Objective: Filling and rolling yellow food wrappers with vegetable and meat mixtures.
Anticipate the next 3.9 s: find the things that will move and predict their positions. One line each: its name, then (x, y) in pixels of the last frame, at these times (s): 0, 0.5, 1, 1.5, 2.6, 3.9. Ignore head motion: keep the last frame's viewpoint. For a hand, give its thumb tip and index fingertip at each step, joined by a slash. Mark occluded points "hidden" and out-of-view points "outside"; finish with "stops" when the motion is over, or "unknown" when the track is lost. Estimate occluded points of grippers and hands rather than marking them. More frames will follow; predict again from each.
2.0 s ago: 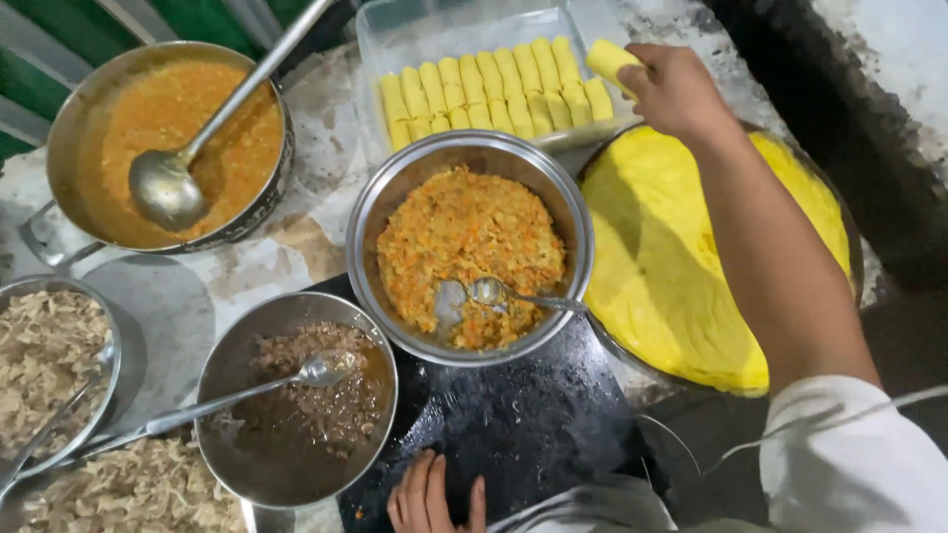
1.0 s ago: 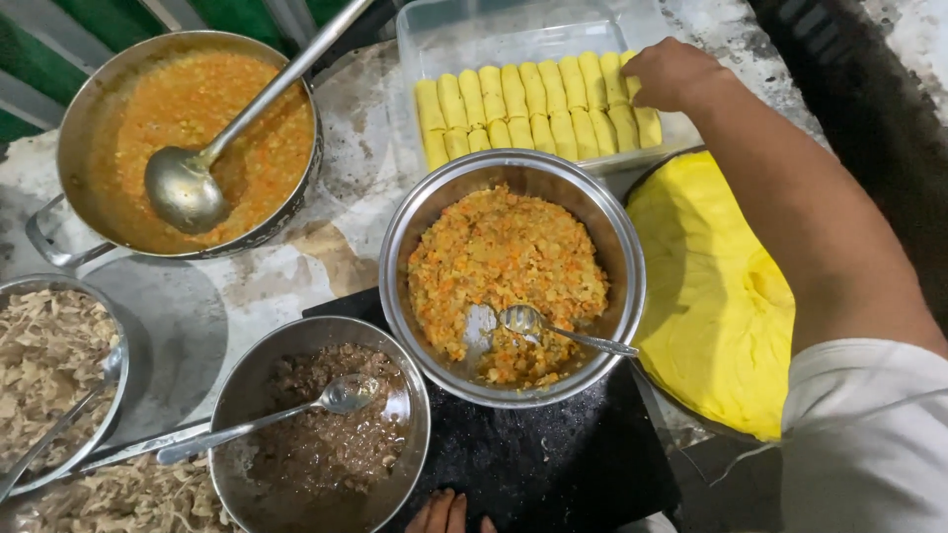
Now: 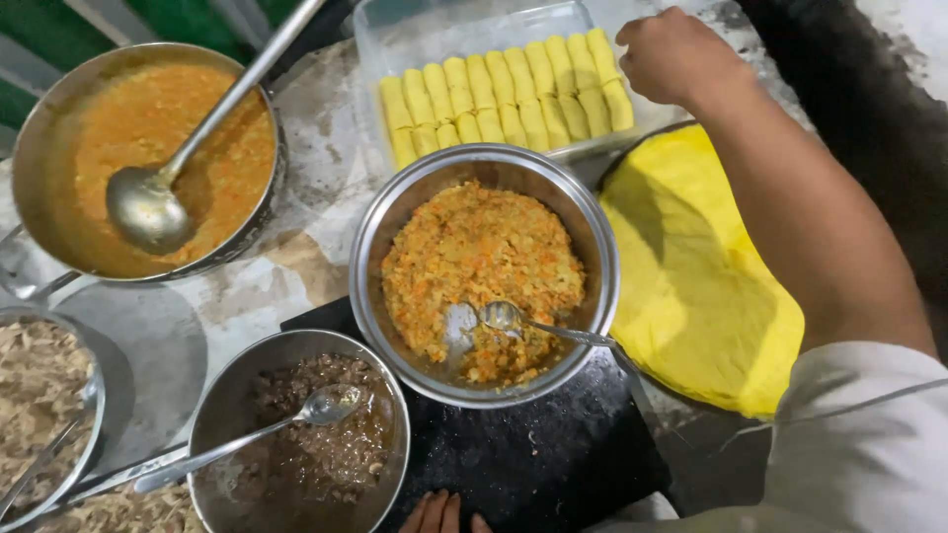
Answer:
yellow wrapper: hidden hidden hidden hidden (750, 331) (490, 500)
left hand: (476, 509)/(453, 494) (480, 507)/(453, 491) (479, 518)/(460, 502) (480, 514)/(462, 499) outside/(532, 499) outside/(435, 506)
right hand: (633, 56)/(623, 39) (777, 174)/(770, 158) (755, 167)/(774, 165) (725, 148)/(766, 132) (810, 329)/(769, 296) (484, 454)/(457, 437)

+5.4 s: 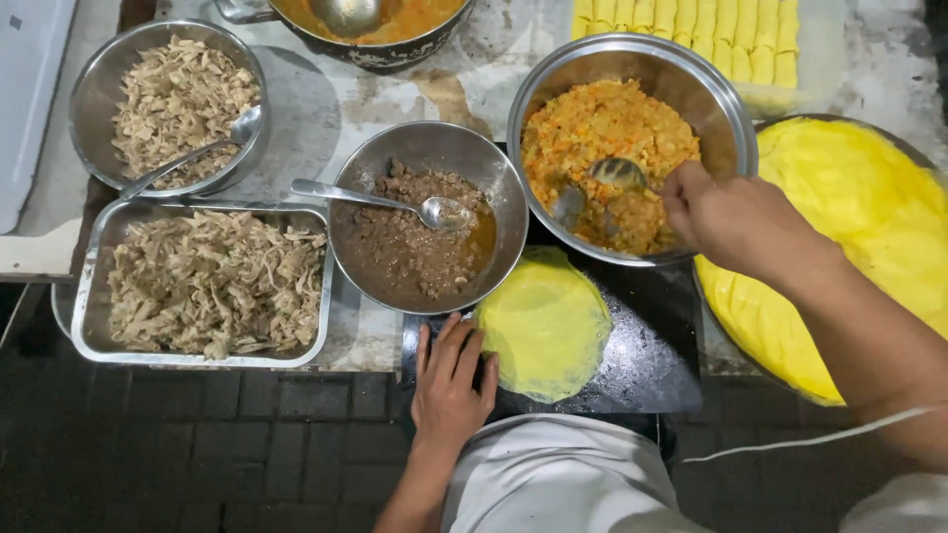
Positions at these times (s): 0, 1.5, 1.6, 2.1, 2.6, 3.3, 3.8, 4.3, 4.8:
metal spoon with patterned handle: (649, 182) (594, 324) (587, 339) (589, 360) (607, 327) (657, 213) stops
portion of orange vegetable filling: hidden (553, 328) (557, 341) (562, 349) (562, 356) (552, 355) (547, 355) (550, 358) (531, 356)
left hand: (494, 356)/(485, 336) (521, 356)/(526, 331) (548, 360)/(557, 341) (554, 368)/(562, 351) (555, 365)/(564, 347) (546, 364)/(546, 342) (530, 369)/(532, 357) (540, 376)/(540, 362) (512, 366)/(521, 355)
right hand: (671, 204)/(681, 198) (621, 339)/(603, 325) (611, 353)/(601, 355) (605, 383)/(604, 384) (623, 352)/(628, 354) (567, 358)/(557, 340) (561, 373)/(564, 342) (549, 374)/(552, 337) (541, 375)/(538, 349)

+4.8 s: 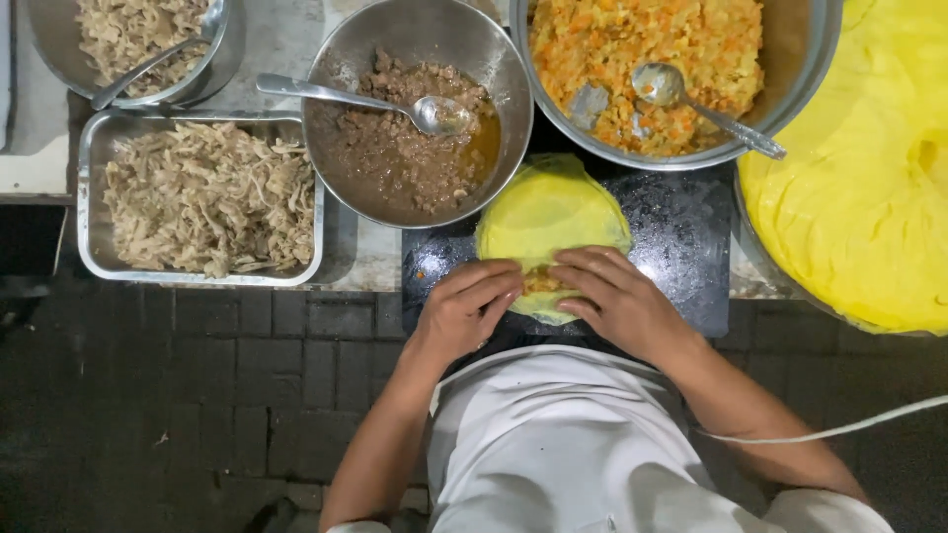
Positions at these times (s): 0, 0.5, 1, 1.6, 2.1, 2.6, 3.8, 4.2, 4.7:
portion of orange vegetable filling: (541, 280) (561, 285) stops
portion of brown minced meat: hidden hidden hidden hidden hidden hidden (434, 201) (423, 199) (544, 248)
left hand: (518, 289)/(528, 278) (558, 301)/(560, 275) (525, 292)/(530, 274) (532, 304)/(522, 287) (417, 250)/(409, 242) (401, 228)/(316, 201) (421, 224)/(326, 202) (429, 232)/(332, 205) (464, 283)/(457, 268)
right hand: (551, 299)/(548, 271) (585, 289)/(575, 268) (603, 281)/(589, 278) (573, 264)/(565, 234) (307, 194)/(302, 174) (362, 199)/(357, 188) (420, 215)/(409, 219) (390, 201)/(382, 203) (540, 243)/(510, 231)

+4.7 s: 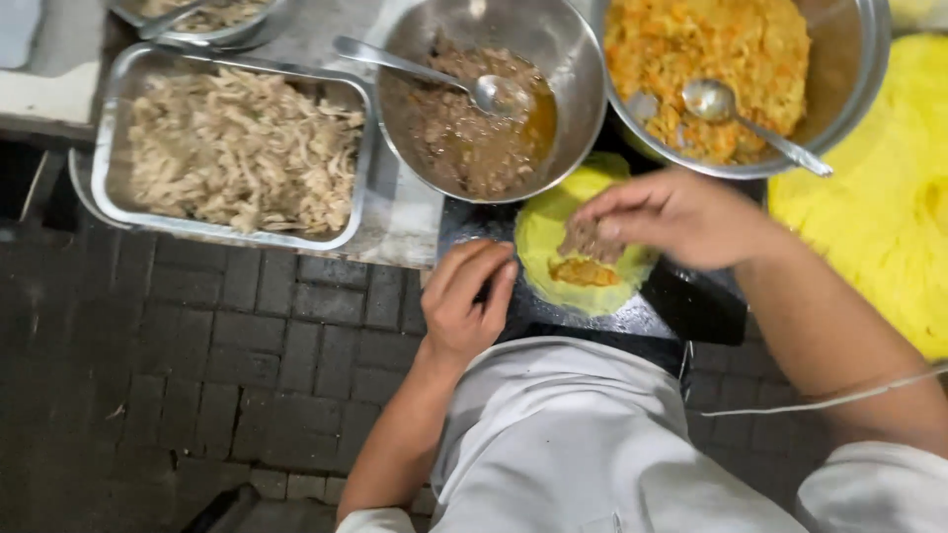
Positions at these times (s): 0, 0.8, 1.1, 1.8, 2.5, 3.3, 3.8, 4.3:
portion of brown minced meat: (590, 241) (587, 264) (601, 266) (592, 268) (584, 266) (584, 266) (584, 266) hidden
left hand: (517, 263)/(515, 247) (577, 266)/(589, 264) (598, 270)/(609, 268) (575, 270)/(590, 263) (549, 260)/(574, 254) (556, 307)/(560, 297) (608, 315)/(590, 294) (599, 265)/(598, 263)
right hand: (600, 231)/(568, 218) (616, 273)/(610, 252) (620, 266)/(616, 249) (632, 278)/(629, 258) (664, 271)/(673, 243) (619, 277)/(617, 265) (598, 299)/(602, 289) (590, 290)/(603, 265)

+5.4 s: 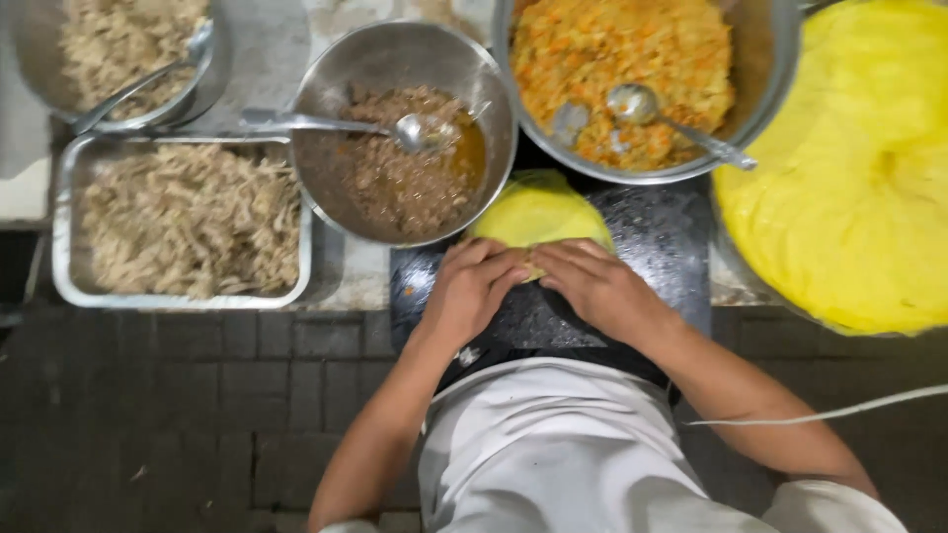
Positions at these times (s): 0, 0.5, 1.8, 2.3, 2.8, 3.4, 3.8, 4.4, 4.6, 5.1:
yellow wrapper: (539, 230) (534, 239) (539, 218) (541, 218) (537, 209) (541, 234) (543, 279) (544, 264) (544, 255) (536, 272)
left hand: (530, 271)/(529, 258) (475, 284)/(470, 280) (542, 234)/(535, 185) (534, 263)/(535, 236) (534, 232)/(523, 204) (522, 246)/(526, 233) (524, 274)/(520, 254) (531, 277)/(525, 256) (523, 267)/(524, 241) (530, 292)/(535, 258)
right hand: (535, 279)/(523, 256) (593, 280)/(597, 272) (551, 229)/(550, 193) (559, 263)/(555, 230) (562, 211)/(560, 189) (562, 255)/(554, 228) (567, 275)/(563, 263) (566, 270)/(554, 252) (567, 247)/(561, 233) (553, 286)/(542, 263)

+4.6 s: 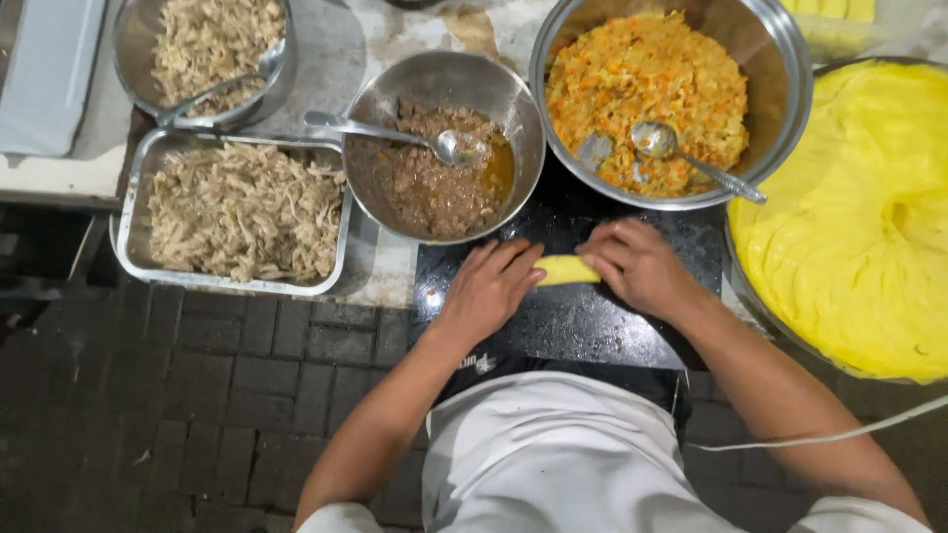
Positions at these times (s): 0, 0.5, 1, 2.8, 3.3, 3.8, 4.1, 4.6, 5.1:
yellow wrapper: (564, 269) (556, 284) (604, 306) outside stops
left hand: (544, 276)/(547, 252) (548, 302)/(556, 270) (593, 319)/(596, 269) unknown
right hand: (587, 263)/(582, 249) (572, 296)/(563, 273) (599, 334)/(589, 311) outside (930, 100)/(922, 82) (884, 97)/(849, 82) (869, 85)/(860, 79) outside outside

